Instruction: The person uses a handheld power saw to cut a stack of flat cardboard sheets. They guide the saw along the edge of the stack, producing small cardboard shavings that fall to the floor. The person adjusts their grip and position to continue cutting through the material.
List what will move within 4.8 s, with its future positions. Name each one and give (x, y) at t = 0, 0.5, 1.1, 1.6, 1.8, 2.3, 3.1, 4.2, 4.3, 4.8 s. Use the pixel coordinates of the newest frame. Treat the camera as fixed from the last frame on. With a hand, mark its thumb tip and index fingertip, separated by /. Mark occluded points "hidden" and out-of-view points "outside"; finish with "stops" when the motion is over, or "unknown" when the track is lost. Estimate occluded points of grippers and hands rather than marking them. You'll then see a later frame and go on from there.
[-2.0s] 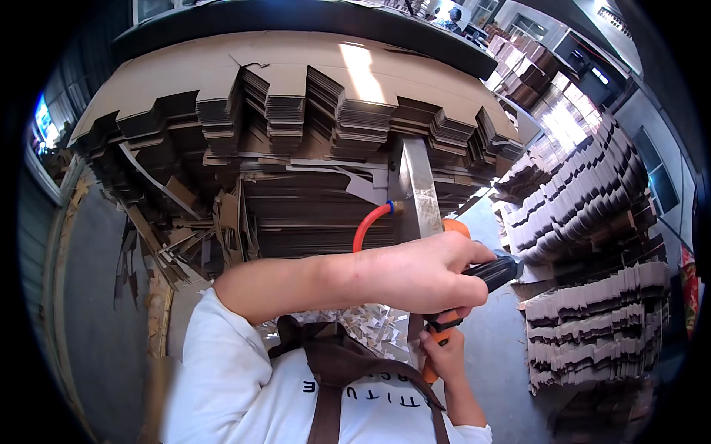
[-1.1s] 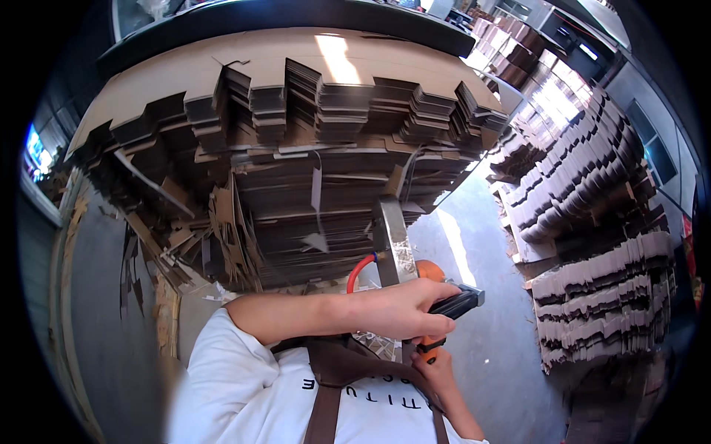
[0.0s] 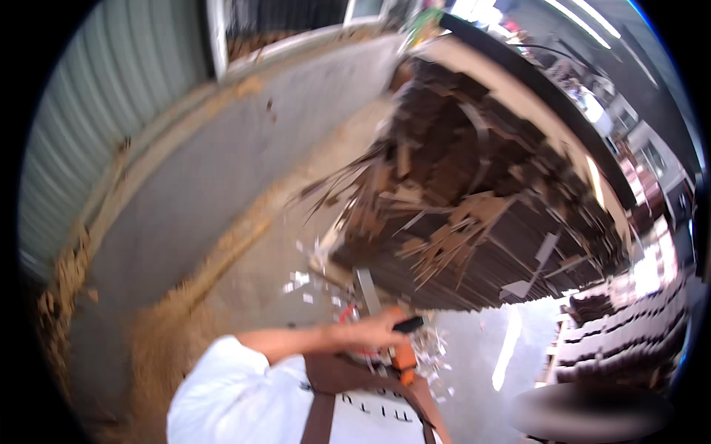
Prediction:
orange pneumatic saw with metal guard: (389, 333) (314, 247) (318, 166) (339, 177) (342, 148) (340, 129) (348, 124) (344, 133) (345, 132) (342, 142)
left hand: (408, 341)/(414, 324) (315, 250)/(325, 243) (259, 136)/(292, 137) (257, 89)/(281, 92) (278, 54)/(294, 52) (292, 43)/(303, 47) (293, 67)/(307, 81) (292, 82)/(308, 100) (292, 80)/(308, 95) (291, 92)/(305, 109)
right hand: (396, 385)/(400, 379) (343, 322)/(348, 319) (280, 239)/(296, 246) (286, 221)/(295, 231) (279, 198)/(284, 208) (283, 174)/(285, 183) (293, 154)/(298, 167) (290, 157)/(292, 171) (292, 159)/(295, 174) (289, 166)/(292, 181)

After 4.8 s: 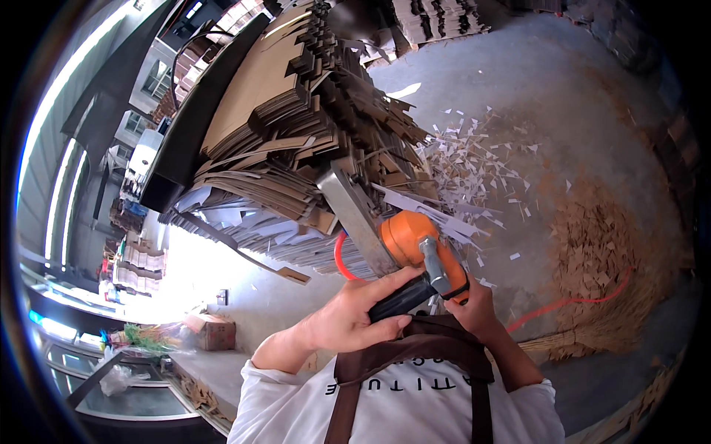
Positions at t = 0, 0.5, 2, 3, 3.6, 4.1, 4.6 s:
orange pneumatic saw with metal guard: (398, 240) (403, 250) (441, 265) (306, 255) (292, 240) (307, 246) (295, 241)
left hand: (405, 322)/(420, 270) (409, 321)/(422, 273) (447, 325)/(465, 278) (241, 354)/(257, 328) (235, 341)/(258, 310) (248, 345)/(263, 317) (249, 337)/(267, 303)
right hand: (444, 301)/(455, 284) (449, 308)/(459, 293) (467, 323)/(475, 312) (351, 320)/(360, 322) (343, 317)/(346, 322) (351, 316)/(348, 315) (338, 309)/(339, 318)

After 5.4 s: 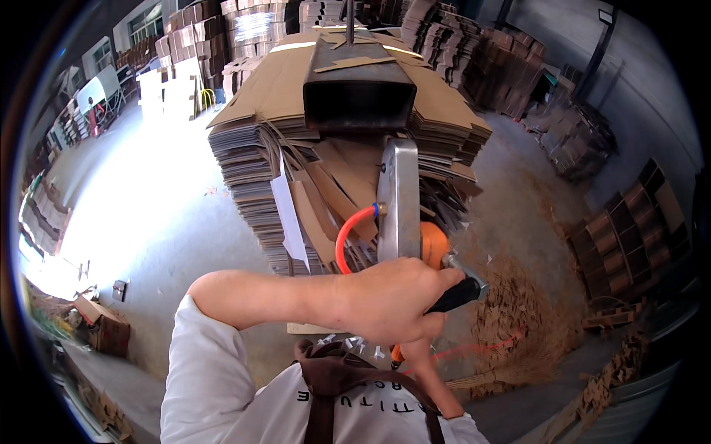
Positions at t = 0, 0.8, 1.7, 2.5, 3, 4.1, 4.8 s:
orange pneumatic saw with metal guard: (422, 244) (421, 238) (404, 268) (389, 259) (386, 274) stops
left hand: (431, 316)/(445, 288) (438, 308)/(459, 276) (423, 343)/(442, 303) (408, 326)/(431, 288) (406, 336)/(425, 300) (397, 340)/(414, 308) (396, 336)/(414, 300)
right hand: (399, 313)/(396, 321) (401, 315)/(405, 325) (392, 340)/(397, 335) (388, 332)/(396, 326) (388, 342)/(396, 333) (386, 350)/(393, 338) (390, 344)/(400, 334)

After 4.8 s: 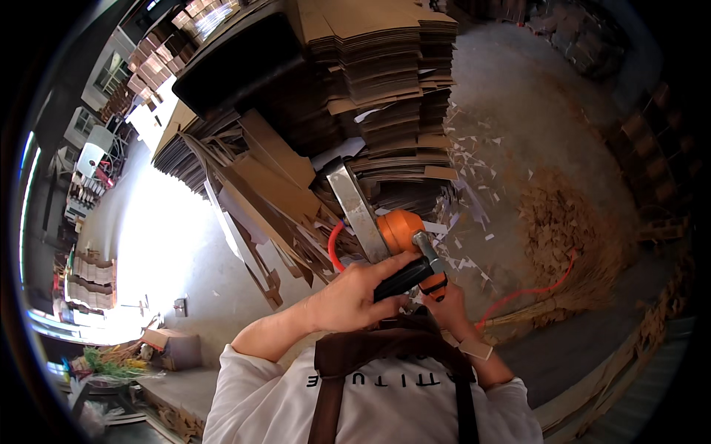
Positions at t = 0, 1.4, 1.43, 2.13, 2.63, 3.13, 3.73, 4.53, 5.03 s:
orange pneumatic saw with metal guard: (391, 231) (390, 234) (389, 234) (393, 243) (393, 240) (388, 240) (389, 250) (445, 248) (449, 232)
left hand: (400, 304)/(416, 257) (399, 292)/(412, 255) (400, 292)/(412, 255) (404, 295)/(419, 259) (402, 294)/(418, 259) (398, 290)/(410, 257) (398, 295)/(406, 263) (451, 292)/(467, 258) (470, 272)/(477, 242)
right hand: (422, 298)/(431, 285) (416, 297)/(426, 286) (416, 298)/(426, 287) (416, 305)/(426, 293) (416, 304)/(427, 293) (414, 302)/(423, 289) (418, 309)/(426, 297) (451, 309)/(460, 296) (460, 295)/(466, 283)

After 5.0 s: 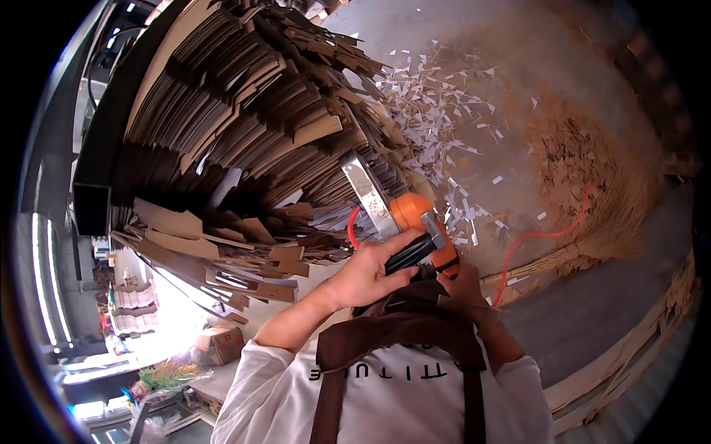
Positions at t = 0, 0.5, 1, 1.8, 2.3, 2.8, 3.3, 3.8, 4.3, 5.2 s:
orange pneumatic saw with metal guard: (402, 213) (401, 211) (399, 207) (407, 227) (400, 216) (404, 214) (425, 229) (368, 272) (189, 296) (110, 354)
left hand: (408, 274)/(418, 233) (407, 271)/(418, 229) (406, 267)/(415, 229) (415, 277)/(422, 241) (411, 270)/(417, 232) (413, 270)/(419, 232) (433, 280)/(444, 240) (323, 383)/(328, 360) (167, 386)/(145, 371) (77, 369)/(81, 366)
right hand: (436, 275)/(445, 260) (434, 273)/(444, 259) (435, 271)/(444, 256) (440, 281)/(450, 268) (435, 273)/(445, 259) (437, 273)/(445, 259) (455, 279)/(460, 279) (389, 291)/(398, 274) (297, 346)/(304, 337) (166, 402)/(176, 409)

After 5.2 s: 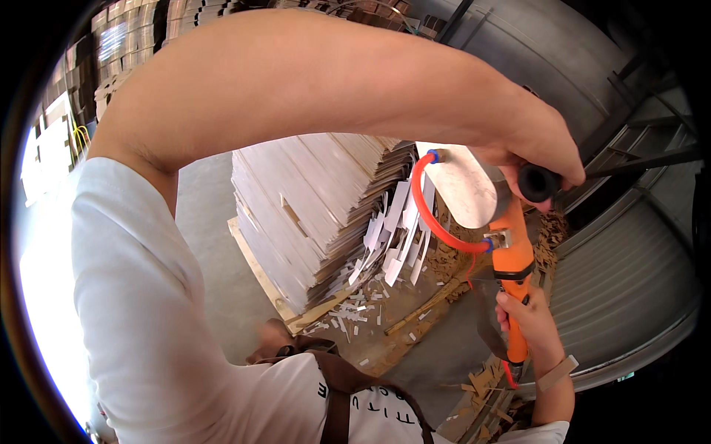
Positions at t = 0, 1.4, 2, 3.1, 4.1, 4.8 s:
orange pneumatic saw with metal guard: (498, 216) (494, 218) (492, 230) (465, 203) (436, 221) (411, 233)
left hand: (568, 190)/(556, 192) (560, 179)/(542, 189) (554, 187)/(535, 201) (507, 131)/(479, 141) (474, 164)/(455, 170) (433, 181)/(416, 185)
right hand: (500, 296)/(501, 302) (500, 296)/(502, 299) (493, 310)/(496, 315) (441, 343)/(449, 353) (415, 347)/(423, 359) (396, 349)/(404, 362)

